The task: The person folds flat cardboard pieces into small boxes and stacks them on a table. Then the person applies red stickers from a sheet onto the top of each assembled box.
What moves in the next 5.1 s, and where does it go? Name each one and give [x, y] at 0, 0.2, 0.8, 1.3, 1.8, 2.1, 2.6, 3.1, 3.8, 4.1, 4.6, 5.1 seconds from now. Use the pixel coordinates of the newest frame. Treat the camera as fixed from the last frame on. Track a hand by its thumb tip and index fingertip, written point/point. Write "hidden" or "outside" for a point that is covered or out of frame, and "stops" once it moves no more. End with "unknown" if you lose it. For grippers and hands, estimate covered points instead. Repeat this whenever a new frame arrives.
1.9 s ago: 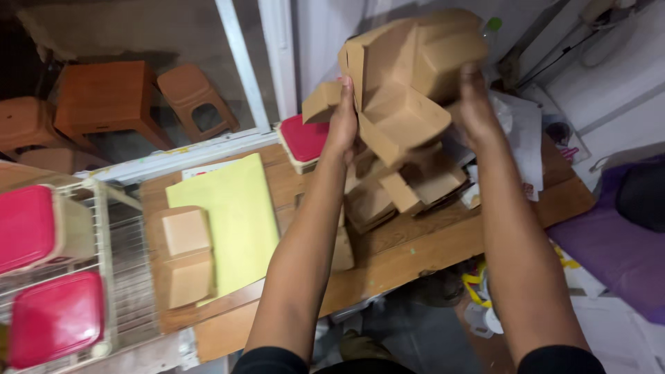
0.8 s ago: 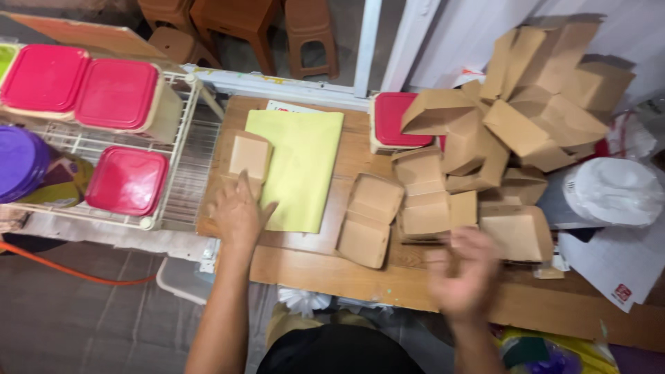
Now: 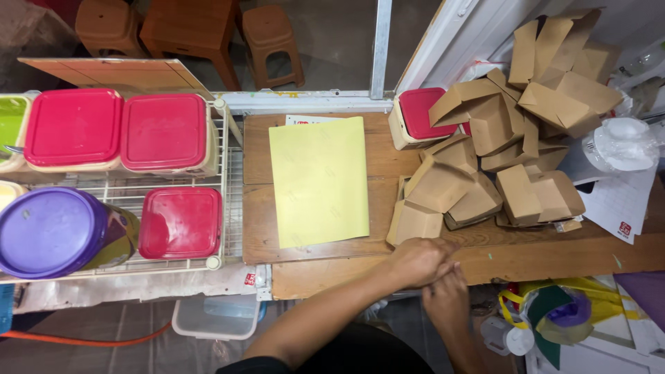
sheet of red stickers with yellow backing: [319, 182] [319, 182] [318, 171] [336, 149] [296, 217] [253, 257] stops
left hand: [450, 261]/[438, 254] [363, 244]/[348, 202] [273, 243]/[255, 228] [279, 254]/[247, 241] [273, 345]/[264, 335] outside outside outside outside outside outside outside
right hand: [427, 282]/[432, 265] [434, 282]/[439, 272] [356, 218]/[345, 194] [396, 195]/[386, 186] [339, 186]/[349, 153] [280, 349]/[276, 340] outside/[192, 372] outside outside outside outside outside

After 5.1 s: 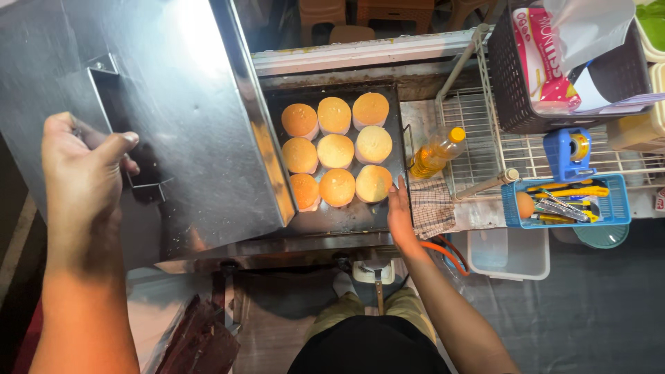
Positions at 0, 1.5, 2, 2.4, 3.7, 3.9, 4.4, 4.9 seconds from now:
steel griddle lid with handle: [130, 130] [346, 134] [328, 143] [328, 143] hidden hidden hidden hidden
left hand: [130, 132]/[94, 132] [367, 121]/[344, 110] [384, 231]/[382, 224] [437, 345]/[438, 335] outside outside outside outside
right hand: [393, 188]/[400, 176] [355, 237]/[347, 243] [369, 295]/[370, 300] [430, 318]/[432, 328] outside outside outside outside

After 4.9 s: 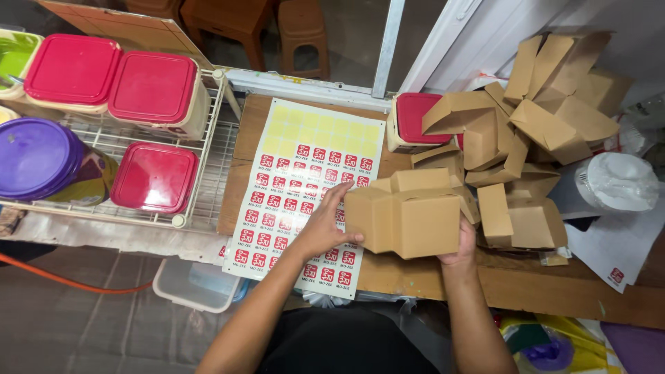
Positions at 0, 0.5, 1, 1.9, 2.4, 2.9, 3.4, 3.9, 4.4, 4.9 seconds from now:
brown cardboard clamshell box: [421, 187] [405, 219] [374, 233] [367, 223] stops
brown cardboard clamshell box: [401, 221] [354, 237] [308, 180] [330, 209] [340, 198] stops
sheet of red stickers with yellow backing: [309, 195] [309, 195] [309, 195] [309, 195] [302, 191] [294, 191] [287, 199] [290, 198] [304, 185] [304, 185]
red and white logo sticker: hidden hidden hidden hidden [248, 164] [248, 164] [248, 164] [247, 169] [306, 182] [298, 229]
left hand: [364, 239]/[350, 184] [316, 187]/[327, 192] [256, 155]/[276, 155] [273, 163]/[251, 144] [258, 163]/[269, 165] [257, 181]/[258, 159] [261, 184]/[232, 139] [259, 185]/[233, 147] [271, 181]/[259, 163] [309, 231]/[311, 230]
right hand: [456, 209]/[439, 199] [442, 226]/[437, 223] [353, 269]/[352, 259] [338, 240]/[350, 212] [299, 213]/[304, 194] [265, 186]/[264, 165] [270, 186]/[261, 176] [271, 179]/[268, 176] [318, 187]/[324, 187] [324, 248]/[328, 228]

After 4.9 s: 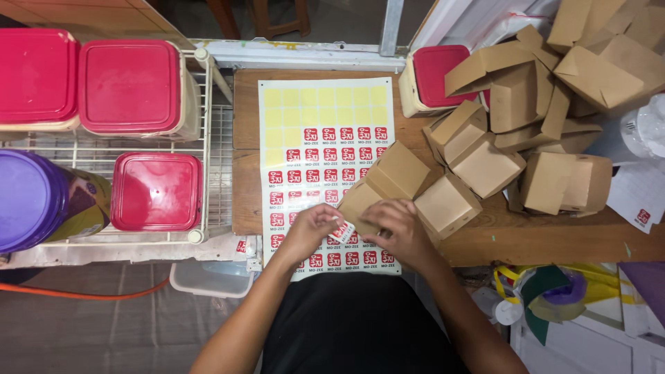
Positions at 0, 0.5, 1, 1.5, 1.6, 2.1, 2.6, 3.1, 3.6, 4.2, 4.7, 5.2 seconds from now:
brown cardboard clamshell box: [384, 187] [380, 191] [378, 244] [378, 245] [381, 248] [399, 235] [388, 215] [382, 215] [382, 216] [372, 215] [363, 230] [369, 221]
red and white logo sticker: [341, 231] [326, 207] [344, 228] [340, 189] [338, 192] [380, 242] [376, 246] [366, 236] [361, 237] [358, 223] [350, 234] [373, 221]
left hand: [343, 223]/[343, 221] [322, 206]/[319, 188] [338, 213]/[346, 202] [350, 202]/[332, 167] [347, 202]/[332, 171] [377, 244]/[373, 214] [376, 242]/[371, 212] [366, 228]/[354, 190] [368, 226]/[349, 188] [351, 211]/[320, 170] [359, 274]/[356, 224] [361, 260]/[357, 192]
right hand: [365, 241]/[365, 219] [393, 205]/[417, 147] [393, 280]/[376, 207] [392, 291]/[398, 208] [414, 273]/[407, 203] [432, 242]/[430, 219] [410, 239]/[392, 227] [403, 239]/[388, 215] [400, 242]/[386, 218] [394, 238]/[384, 209] [395, 226]/[377, 207] [410, 216]/[395, 209]

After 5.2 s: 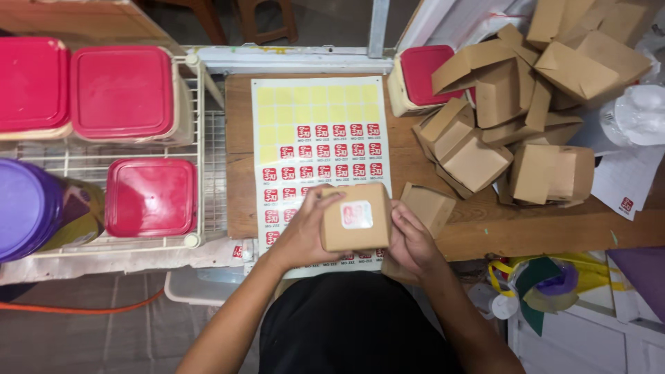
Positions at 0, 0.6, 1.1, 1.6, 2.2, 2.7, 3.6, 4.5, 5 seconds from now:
brown cardboard clamshell box: [421, 223] [416, 233] [406, 211] [414, 220] [412, 210] [395, 201] [342, 207] stops
brown cardboard clamshell box: [355, 217] [384, 132] [385, 138] stops
sheet of red stickers with yellow backing: [321, 175] [321, 175] [321, 175] [321, 175] [321, 175] [321, 175] [313, 161] stops
red and white logo sticker: [356, 215] [381, 129] [382, 139] stops
red and white logo sticker: [287, 153] [287, 153] [287, 153] [287, 153] [287, 153] [287, 153] [287, 153] [290, 162] [333, 180]
left hand: [350, 256]/[343, 189] [371, 179]/[352, 147] [300, 143]/[295, 122] [305, 138]/[306, 122] [305, 133]/[307, 124] [291, 131]/[280, 106] [277, 155]/[272, 138] [281, 156]/[271, 130] [262, 138]/[231, 111]
right hand: [397, 209]/[381, 204] [384, 227]/[399, 204] [411, 234]/[407, 226] [418, 243]/[414, 232] [416, 233]/[410, 224] [398, 229]/[394, 218] [289, 168]/[290, 148] [290, 163]/[294, 158] [324, 181]/[328, 177]

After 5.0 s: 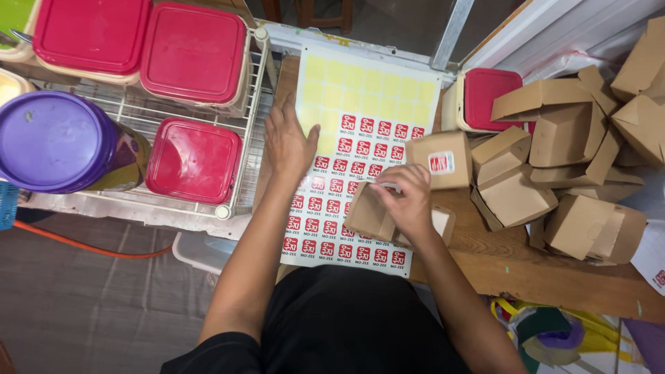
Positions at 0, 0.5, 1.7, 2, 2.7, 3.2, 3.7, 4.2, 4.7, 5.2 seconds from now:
brown cardboard clamshell box: [393, 216] [396, 220] [432, 223] [438, 226] [444, 238] [507, 254] [516, 266] [453, 244] [385, 227] [349, 144]
red and white logo sticker: [382, 187] [357, 193] [417, 224] [417, 223] [426, 227] [460, 267] [460, 278] [440, 229] [374, 197] hidden
left hand: [319, 128]/[297, 96] [355, 193]/[351, 190] [409, 222]/[405, 219] [415, 220]/[410, 220] [410, 229]/[415, 226] [453, 271]/[452, 269] [465, 284]/[447, 280] [445, 311]/[451, 244] [374, 216]/[374, 190] [331, 142]/[299, 120]
right hand: [373, 185]/[379, 182] [380, 217]/[398, 180] [433, 238]/[435, 217] [421, 250]/[425, 231] [459, 264]/[450, 233] [428, 279]/[436, 251] [434, 284]/[444, 253] [444, 281]/[443, 245] [409, 238]/[401, 212] [493, 216]/[499, 205]

